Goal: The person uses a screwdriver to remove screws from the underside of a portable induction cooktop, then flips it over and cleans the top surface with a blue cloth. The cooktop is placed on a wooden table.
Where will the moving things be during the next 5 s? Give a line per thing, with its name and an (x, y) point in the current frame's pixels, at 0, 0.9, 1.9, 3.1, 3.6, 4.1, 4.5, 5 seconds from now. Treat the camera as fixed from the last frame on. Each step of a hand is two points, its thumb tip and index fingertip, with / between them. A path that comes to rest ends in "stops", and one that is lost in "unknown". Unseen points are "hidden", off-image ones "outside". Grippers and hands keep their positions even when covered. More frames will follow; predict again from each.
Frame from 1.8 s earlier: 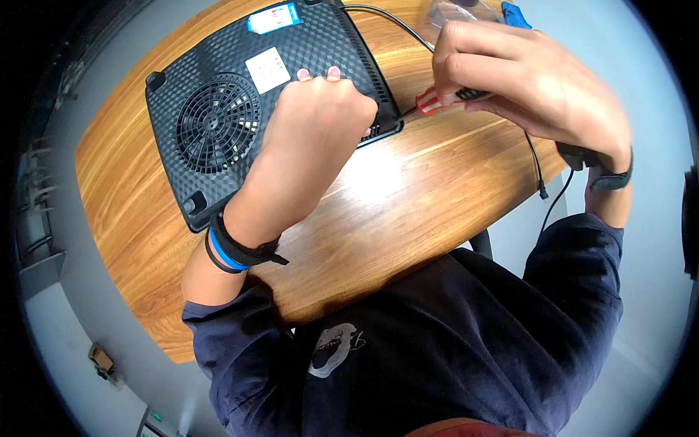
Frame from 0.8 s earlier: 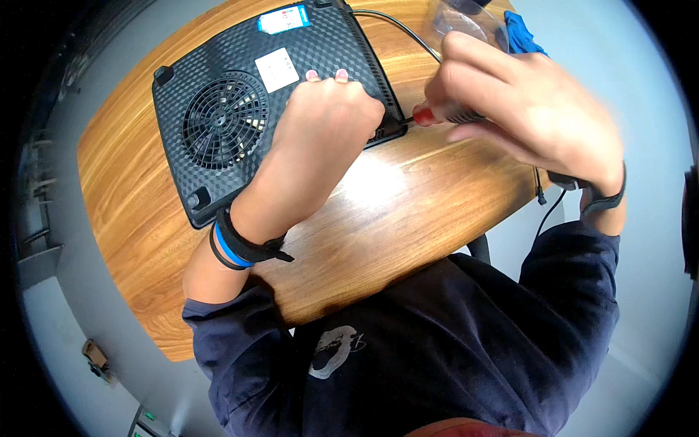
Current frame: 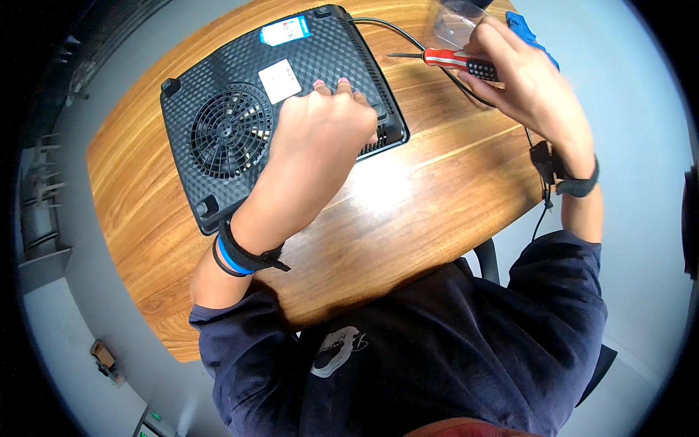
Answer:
stars-and-stripes screwdriver: (448, 59) (409, 67) (479, 79) (453, 115) (428, 110) (429, 99) (429, 123) (439, 115)
left hand: (367, 133)/(351, 104) (374, 125)/(365, 111) (374, 132)/(370, 111) (376, 129)/(367, 111) (368, 117)/(366, 115) (375, 131)/(369, 111) stops
right hand: (467, 72)/(475, 51) (424, 89)/(421, 57) (498, 92)/(499, 70) (485, 124)/(474, 99) (456, 105)/(446, 88) (442, 104)/(435, 61) (445, 131)/(447, 100) (443, 118)/(464, 82)

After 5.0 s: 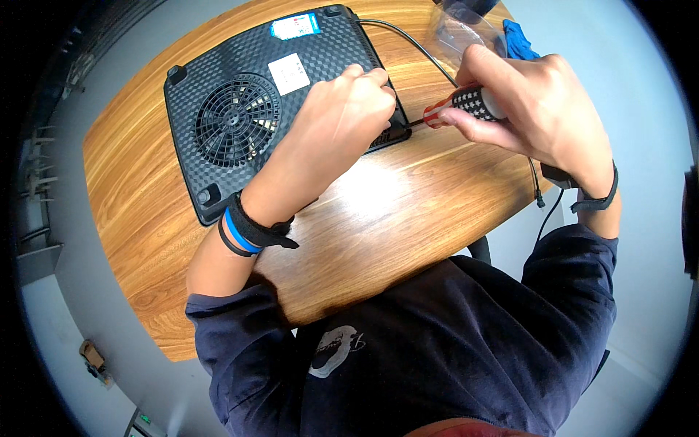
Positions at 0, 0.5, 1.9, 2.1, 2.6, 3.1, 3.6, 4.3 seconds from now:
stars-and-stripes screwdriver: (446, 111) (425, 63) (405, 70) stops
left hand: (384, 125)/(379, 105) (378, 128)/(375, 104) (204, 180)/(176, 147) (208, 182)/(178, 149) (206, 183)/(179, 147) (207, 184)/(181, 147) (207, 182)/(182, 145) (215, 181)/(186, 145)
right hand: (450, 114)/(470, 81) (441, 84)/(454, 65) (463, 55)/(457, 52) (471, 54)/(469, 52) (478, 52)/(476, 50) (480, 57)/(485, 55) (484, 70)/(479, 61) (480, 48)/(481, 40)

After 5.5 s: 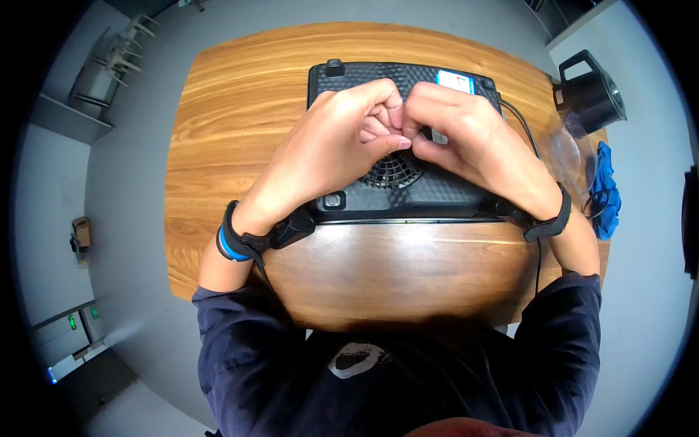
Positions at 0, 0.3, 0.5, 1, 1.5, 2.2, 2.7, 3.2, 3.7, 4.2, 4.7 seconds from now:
small silver screw: hidden hidden hidden (369, 117) (347, 107) hidden hidden hidden (294, 135) hidden hidden
small silver screw: hidden hidden hidden hidden hidden hidden hidden hidden hidden (413, 139) (382, 153)
left hand: (401, 142)/(394, 126) (381, 125)/(373, 114) (374, 118)/(368, 108) (363, 108)/(359, 103) (330, 107)/(330, 96) (288, 152)/(292, 140) (300, 150)/(300, 139) (291, 137)/(295, 135) (283, 126)/(284, 123) (301, 118)/(297, 112) (365, 161)/(370, 144)
right hand: (420, 149)/(415, 129) (397, 134)/(396, 114) (387, 128)/(388, 107) (379, 121)/(374, 100) (394, 123)/(382, 99) (447, 135)/(439, 119) (478, 123)/(466, 116) (468, 118)/(462, 110) (432, 136)/(423, 121) (419, 146)/(424, 133) (395, 163)/(393, 146)

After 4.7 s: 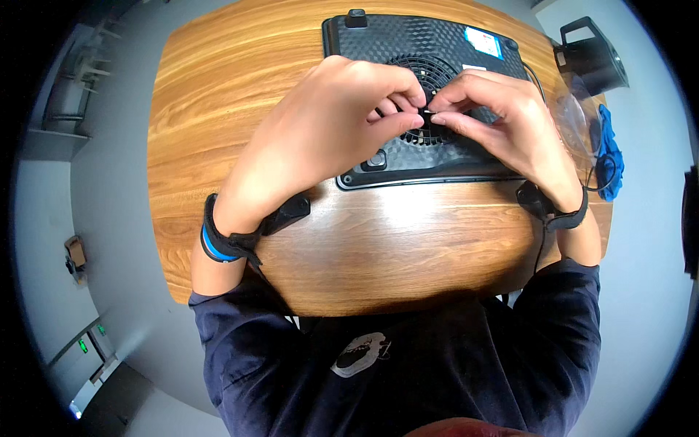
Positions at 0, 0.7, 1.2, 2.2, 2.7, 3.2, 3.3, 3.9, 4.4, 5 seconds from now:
stars-and-stripes screwdriver: hidden (555, 146) (565, 112) (483, 118) (481, 123) (475, 122) (475, 122) (480, 115) (482, 107) (482, 121)
small silver screw: (427, 111) (388, 115) (390, 94) (390, 102) (391, 107) (383, 107) (379, 108) (391, 91) (393, 80) (384, 110)
left hand: (411, 120)/(414, 102) (379, 118)/(370, 112) (378, 96)/(380, 87) (378, 104)/(376, 90) (381, 111)/(374, 97) (375, 112)/(367, 95) (368, 108)/(362, 89) (336, 165)/(320, 138) (353, 157)/(334, 131) (341, 117)/(354, 107)
right hand: (441, 122)/(439, 104) (543, 111)/(553, 108) (559, 115)/(568, 105) (486, 140)/(490, 108) (485, 146)/(486, 112) (492, 146)/(481, 111) (491, 145)/(482, 111) (491, 133)/(490, 109) (490, 123)/(490, 101) (495, 142)/(488, 113)

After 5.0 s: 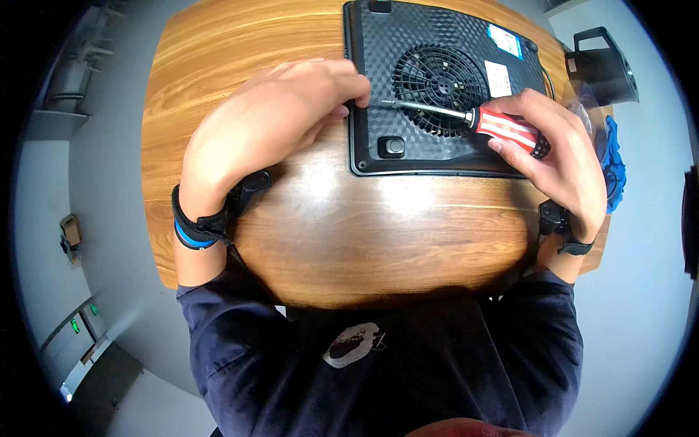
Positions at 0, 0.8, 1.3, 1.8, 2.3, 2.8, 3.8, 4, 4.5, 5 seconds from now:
black portable induction cooktop: (453, 91) (431, 90) (411, 90) (411, 90) (401, 91) (397, 97) stops
stars-and-stripes screwdriver: (488, 122) (433, 157) (410, 165) (373, 170) (367, 170) (379, 157) (387, 168) (399, 162) (396, 165) (395, 168)
small silver screw: (384, 102) (358, 168) (349, 172) hidden hidden hidden hidden hidden hidden hidden
left hand: (339, 107)/(353, 97) (333, 119)/(369, 112) (340, 119)/(375, 107) (341, 125)/(361, 109) (349, 124)/(352, 118) (353, 142)/(374, 121) (374, 151)/(389, 137) (373, 147)/(383, 131) (367, 154)/(389, 131) (363, 152)/(381, 131)
right hand: (500, 146)/(495, 114) (468, 162)/(447, 138) (440, 162)/(435, 147) (408, 180)/(390, 169) (402, 193)/(373, 144) (437, 175)/(400, 140) (426, 186)/(416, 145) (424, 180)/(427, 125) (412, 206)/(433, 137) (433, 195)/(417, 147)

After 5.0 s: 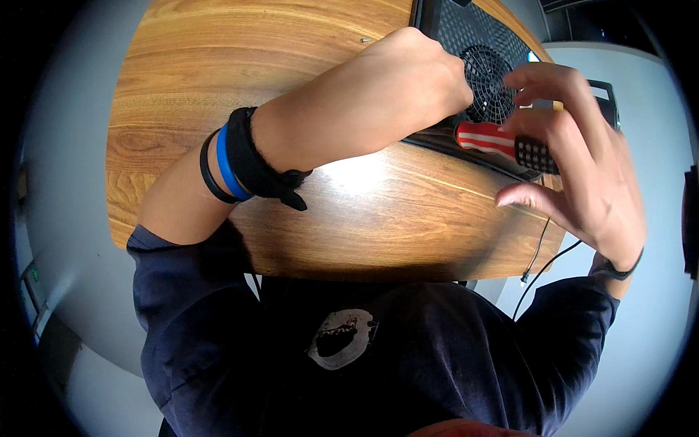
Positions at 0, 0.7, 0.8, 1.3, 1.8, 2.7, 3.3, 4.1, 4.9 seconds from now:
stars-and-stripes screwdriver: (482, 138) (481, 128) (480, 131) (480, 133) (480, 146) (475, 142) (477, 141) (478, 145) (491, 169)
left hand: (431, 114)/(450, 102) (434, 115)/(453, 103) (441, 112)/(452, 103) (440, 116)/(442, 109) (437, 121)/(441, 106) (445, 118)/(446, 110) (440, 126)/(448, 114) (443, 127)/(441, 118) (436, 126)/(444, 116)
right hand: (505, 170)/(517, 128) (518, 158)/(514, 120) (519, 164)/(513, 132) (505, 167)/(520, 118) (497, 188)/(533, 138) (526, 152)/(504, 121) (518, 172)/(503, 139) (510, 176)/(515, 141) (516, 202)/(535, 162)

